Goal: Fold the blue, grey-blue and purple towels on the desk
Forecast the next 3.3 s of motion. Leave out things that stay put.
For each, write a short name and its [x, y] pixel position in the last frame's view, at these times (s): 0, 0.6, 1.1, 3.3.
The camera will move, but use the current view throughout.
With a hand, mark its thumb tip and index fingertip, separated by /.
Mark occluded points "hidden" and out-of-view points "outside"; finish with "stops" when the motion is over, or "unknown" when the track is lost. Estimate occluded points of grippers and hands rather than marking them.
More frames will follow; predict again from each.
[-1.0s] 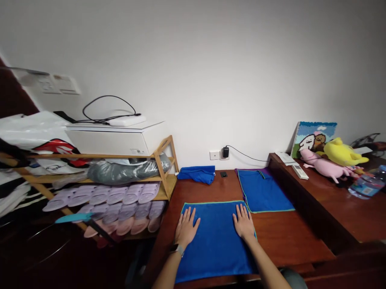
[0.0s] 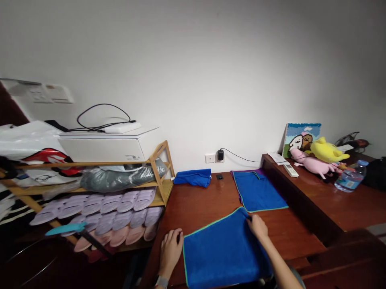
grey-blue towel with green trim: [226, 250] [264, 190] [263, 191] [261, 192]
long blue towel with white tag: [194, 178] [194, 178] [194, 178] [191, 201]
right hand: [248, 218]/[249, 216] [255, 168]/[254, 164] [260, 198]/[262, 194] [199, 197]/[200, 198]

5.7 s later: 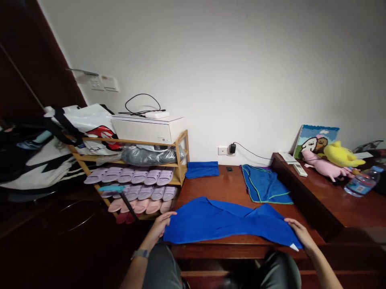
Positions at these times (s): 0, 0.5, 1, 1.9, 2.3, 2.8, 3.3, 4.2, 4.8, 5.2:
long blue towel with white tag: [229, 222] [228, 225] [230, 221] [231, 215] stops
left hand: [171, 221]/[175, 215] [191, 201]/[193, 197] [191, 210]/[187, 208] [191, 201]/[193, 194] [191, 206]/[192, 198] [199, 207]/[199, 198] [190, 210]/[188, 200] [195, 205]/[195, 196] [189, 205]/[187, 197] [215, 210]/[216, 201]
right hand: [289, 223]/[287, 223] [267, 211]/[264, 206] [272, 203]/[273, 204] [263, 210]/[261, 203] [261, 215]/[260, 205] [242, 211]/[239, 201] [274, 216]/[274, 208] [264, 209]/[263, 202] [268, 212]/[266, 204] [237, 211]/[237, 202]

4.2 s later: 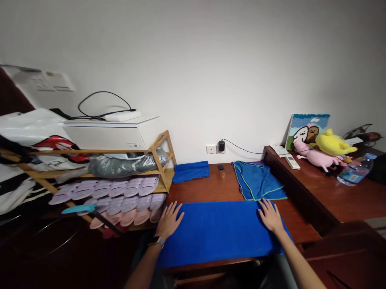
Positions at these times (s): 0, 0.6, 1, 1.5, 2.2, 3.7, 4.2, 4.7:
long blue towel with white tag: [220, 231] [220, 231] [220, 231] [220, 231] [220, 231] [226, 226] [228, 239] [215, 252]
left hand: [184, 213]/[184, 203] [178, 214]/[175, 204] [206, 217]/[207, 206] [192, 212]/[189, 202] [182, 214]/[181, 204] unknown
right hand: [258, 209]/[256, 201] [262, 211]/[261, 202] [230, 214]/[229, 204] [234, 211]/[233, 201] [266, 211]/[266, 201] [272, 199]/[270, 200] [272, 191]/[272, 190] [258, 185]/[255, 186]

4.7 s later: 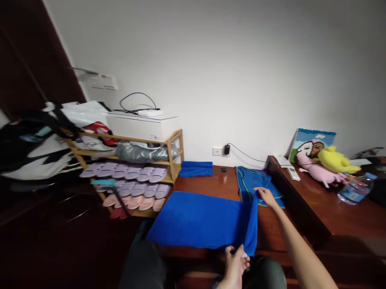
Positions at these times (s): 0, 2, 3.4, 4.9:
long blue towel with white tag: [208, 221] [173, 233] [196, 222] [208, 214]
left hand: [243, 243]/[236, 248] [140, 243]/[144, 247] [160, 197]/[160, 190] [201, 203]/[203, 197]
right hand: [256, 189]/[253, 190] [165, 194]/[172, 198] [248, 205]/[247, 206] [217, 203]/[218, 196]

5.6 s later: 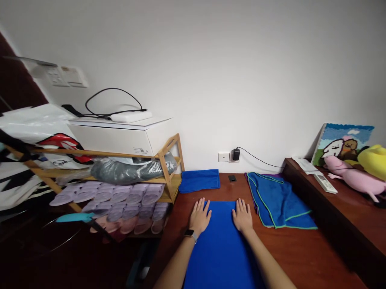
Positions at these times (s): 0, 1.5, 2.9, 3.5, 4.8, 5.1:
left hand: [211, 211]/[210, 201] [209, 210]/[208, 201] [219, 258]/[218, 239] [212, 260]/[208, 240] [210, 259]/[204, 239] [211, 272]/[207, 253]
right hand: [232, 210]/[235, 200] [235, 209]/[236, 198] [240, 256]/[244, 240] [231, 258]/[237, 239] [235, 251]/[240, 233] [241, 244]/[238, 227]

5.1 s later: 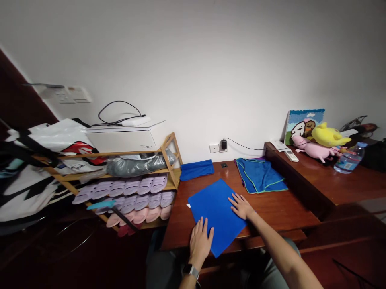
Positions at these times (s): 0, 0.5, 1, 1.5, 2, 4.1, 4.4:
left hand: [210, 228]/[207, 218] [217, 221]/[216, 211] [206, 230]/[204, 222] [208, 213]/[206, 204] [209, 199]/[206, 192] [179, 215]/[178, 209] [179, 214]/[177, 210]
right hand: [231, 207]/[228, 198] [223, 214]/[221, 204] [233, 204]/[236, 196] [232, 203]/[235, 194] [227, 199]/[229, 192] [233, 188]/[234, 183] [237, 193]/[233, 186]

